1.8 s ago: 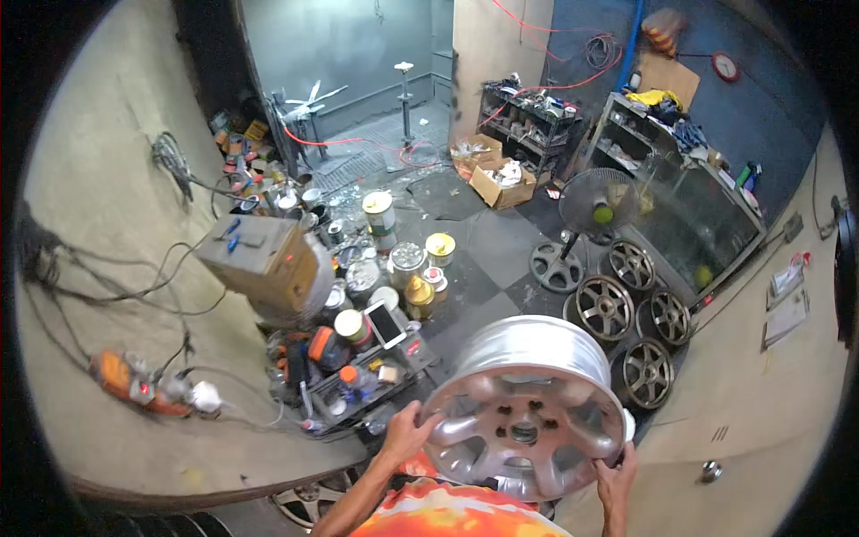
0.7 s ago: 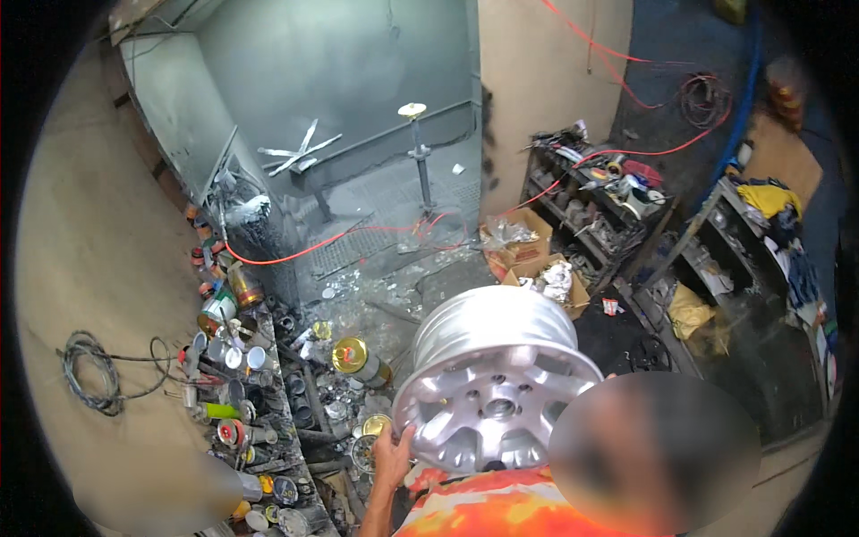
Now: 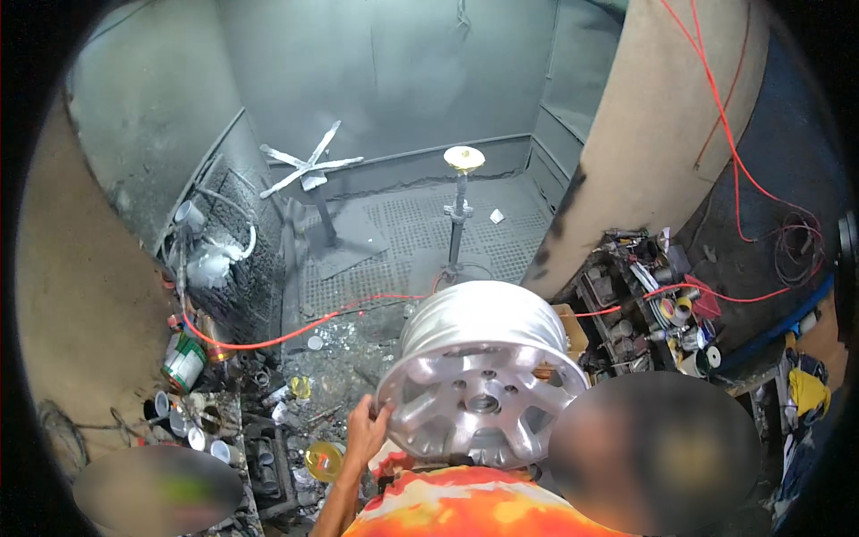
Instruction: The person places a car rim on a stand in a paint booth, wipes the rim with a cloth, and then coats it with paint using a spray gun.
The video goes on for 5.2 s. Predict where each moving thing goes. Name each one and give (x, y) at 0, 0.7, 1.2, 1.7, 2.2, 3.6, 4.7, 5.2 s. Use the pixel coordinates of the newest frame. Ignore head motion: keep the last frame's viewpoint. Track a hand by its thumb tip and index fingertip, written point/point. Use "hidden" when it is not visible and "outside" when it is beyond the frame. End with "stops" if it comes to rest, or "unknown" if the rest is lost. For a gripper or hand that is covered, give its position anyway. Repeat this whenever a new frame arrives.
silver car rim: (483, 379) (474, 190) (467, 196) (477, 191) (460, 156) stops
spray gun with paint cup: (187, 231) (187, 231) (187, 231) (187, 231) (187, 231) (263, 164) (407, 144) (457, 148)
left hand: (392, 407)/(379, 414) (411, 154)/(396, 162) (414, 149)/(405, 156) (417, 140)/(410, 148) (290, 180)/(288, 191) (273, 207)/(273, 219) (424, 212)/(433, 212) (455, 216)/(460, 220)
right hand: (570, 418)/(584, 406) (531, 182)/(539, 178) (516, 167)/(523, 166) (522, 166)/(531, 163) (437, 120)/(442, 118) (250, 185)/(264, 183) (405, 148)/(411, 141) (442, 153)/(449, 152)

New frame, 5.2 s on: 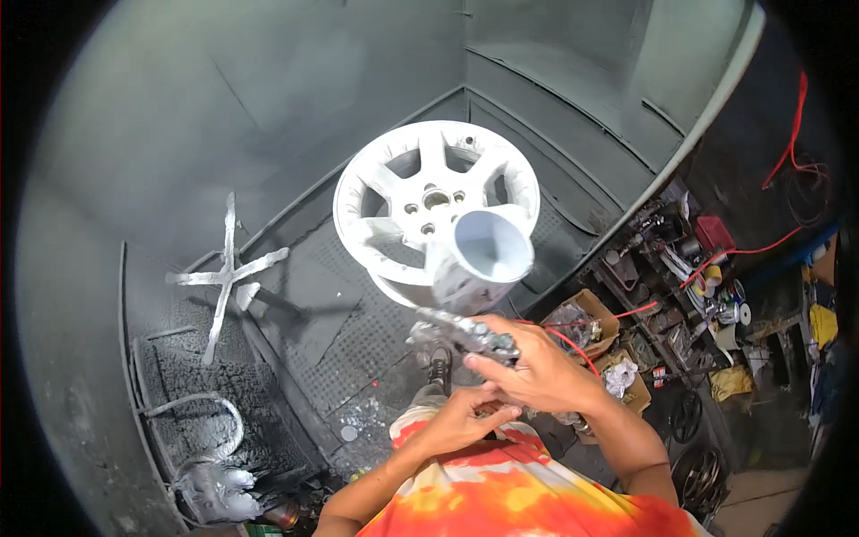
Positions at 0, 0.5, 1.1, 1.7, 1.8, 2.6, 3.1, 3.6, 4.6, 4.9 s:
spray gun with paint cup: (472, 302) (497, 176) (496, 151) (469, 171) (473, 169) (484, 189) (444, 222) (544, 345) (576, 469) (565, 471)
left hand: (512, 410)/(516, 401) (414, 247)/(413, 243) (438, 223)/(442, 191) (427, 226)/(443, 209) (428, 226)/(443, 210) (396, 234)/(401, 223) (380, 240)/(388, 221) (423, 245)/(422, 238) (604, 368)/(600, 364) (608, 370)/(606, 367)
right hand: (470, 365)/(466, 326) (498, 234)/(502, 224) (485, 200)/(499, 192) (451, 209)/(464, 197) (452, 208)/(466, 196) (462, 232)/(475, 221) (433, 273)/(449, 248) (523, 393)/(536, 358) (582, 456)/(592, 454) (582, 450)/(592, 451)

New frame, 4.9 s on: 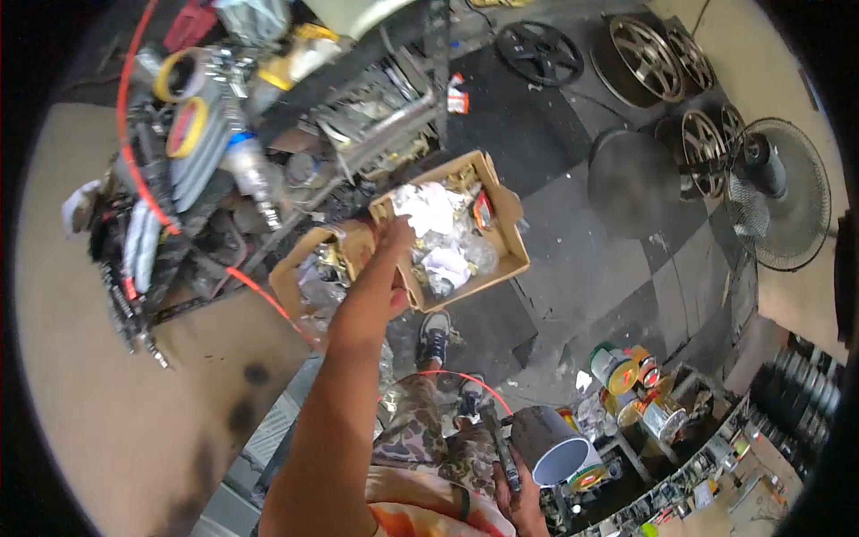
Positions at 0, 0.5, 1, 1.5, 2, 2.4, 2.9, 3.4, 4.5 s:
spray gun with paint cup: (526, 454) (524, 449) (550, 462) (499, 521) outside outside outside outside outside
white cloth: (427, 211) (427, 218) (265, 445) (415, 519) outside outside outside stops
left hand: (404, 231)/(400, 227) (403, 226)/(404, 226) (268, 460)/(234, 411) (430, 529)/(414, 513) outside outside outside outside outside
right hand: (495, 471)/(505, 452) (491, 470)/(504, 447) (523, 487)/(533, 473) (501, 532)/(497, 521) outside outside outside outside outside

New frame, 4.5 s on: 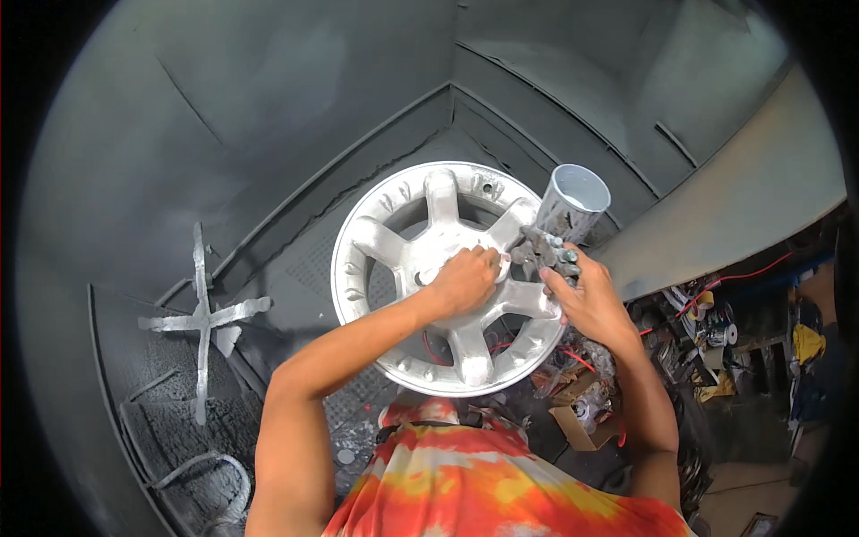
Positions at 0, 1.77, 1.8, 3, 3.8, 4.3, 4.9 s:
spray gun with paint cup: (556, 234) (554, 169) (557, 170) (486, 331) (398, 246) (436, 245) (403, 248)
white cloth: (454, 248) (397, 242) (396, 244) (367, 312) (296, 288) (357, 284) (318, 275)
left hand: (488, 285)/(485, 274) (398, 253)/(394, 234) (396, 257)/(393, 239) (363, 318)/(365, 296) (284, 282)/(286, 268) (364, 305)/(363, 287) (317, 258)/(313, 247)
right hand: (547, 274)/(550, 260) (543, 195)/(546, 187) (546, 196)/(550, 190) (491, 386)/(488, 369) (398, 291)/(402, 271) (431, 294)/(433, 285) (403, 293)/(406, 279)

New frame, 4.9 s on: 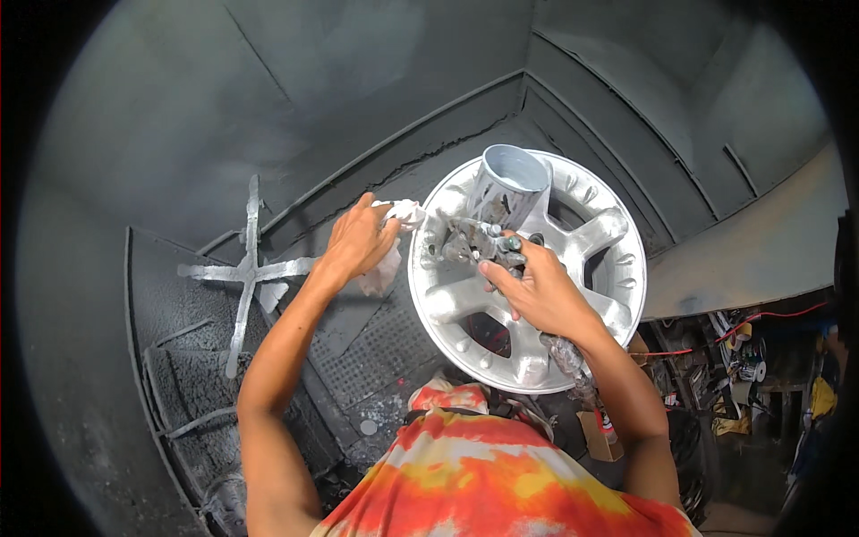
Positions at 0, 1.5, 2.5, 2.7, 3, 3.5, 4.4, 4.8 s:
spray gun with paint cup: (494, 223) (558, 306) (588, 296) (608, 305) (614, 311) (617, 310) (598, 282) (588, 263)
white cloth: (391, 239) (438, 289) (455, 266) (459, 268) (505, 281) (473, 280) (503, 259) (473, 255)
left hand: (393, 222)/(389, 211) (448, 311)/(454, 290) (498, 294)/(508, 288) (505, 298)/(516, 291) (514, 291)/(523, 278) (519, 291)/(521, 275) (508, 253)/(519, 235) (506, 260)/(520, 249)
right hand: (488, 267)/(490, 255) (549, 364)/(549, 352) (574, 343)/(580, 326) (589, 350)/(595, 332) (595, 356)/(605, 334) (599, 355)/(608, 334) (580, 325)/(585, 307) (573, 305)/(576, 288)

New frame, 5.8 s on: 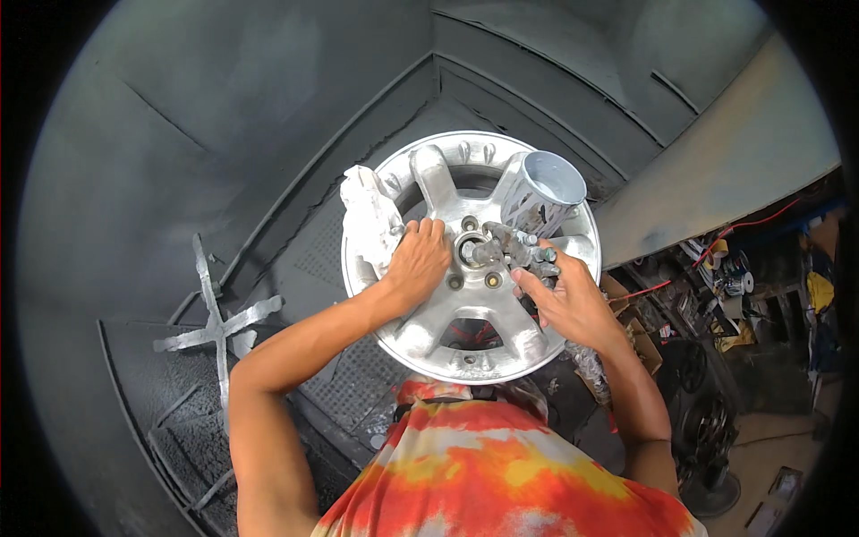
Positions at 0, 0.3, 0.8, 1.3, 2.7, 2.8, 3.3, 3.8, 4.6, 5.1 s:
spray gun with paint cup: (526, 230) (533, 227) (546, 215) (578, 229) (588, 289) (582, 296) (574, 312) (584, 301) (531, 228) (587, 271)
white cloth: (372, 222) (380, 226) (382, 225) (392, 224) (409, 243) (408, 246) (421, 255) (439, 299) (385, 316) (359, 398)
left hand: (435, 257)/(435, 245) (445, 238)/(446, 232) (461, 233)/(458, 227) (492, 251)/(489, 242) (492, 307)/(510, 291) (482, 316)/(504, 298) (486, 330)/(511, 308) (467, 385)/(483, 387) (345, 365)/(337, 347) (358, 400)/(345, 392)
right hand: (519, 275)/(520, 269) (521, 268)/(523, 261) (533, 256)/(536, 242) (565, 267)/(566, 259) (576, 336)/(575, 321) (571, 345)/(570, 330) (565, 367)/(565, 350) (576, 358)/(573, 337) (525, 276)/(528, 260) (584, 326)/(575, 301)

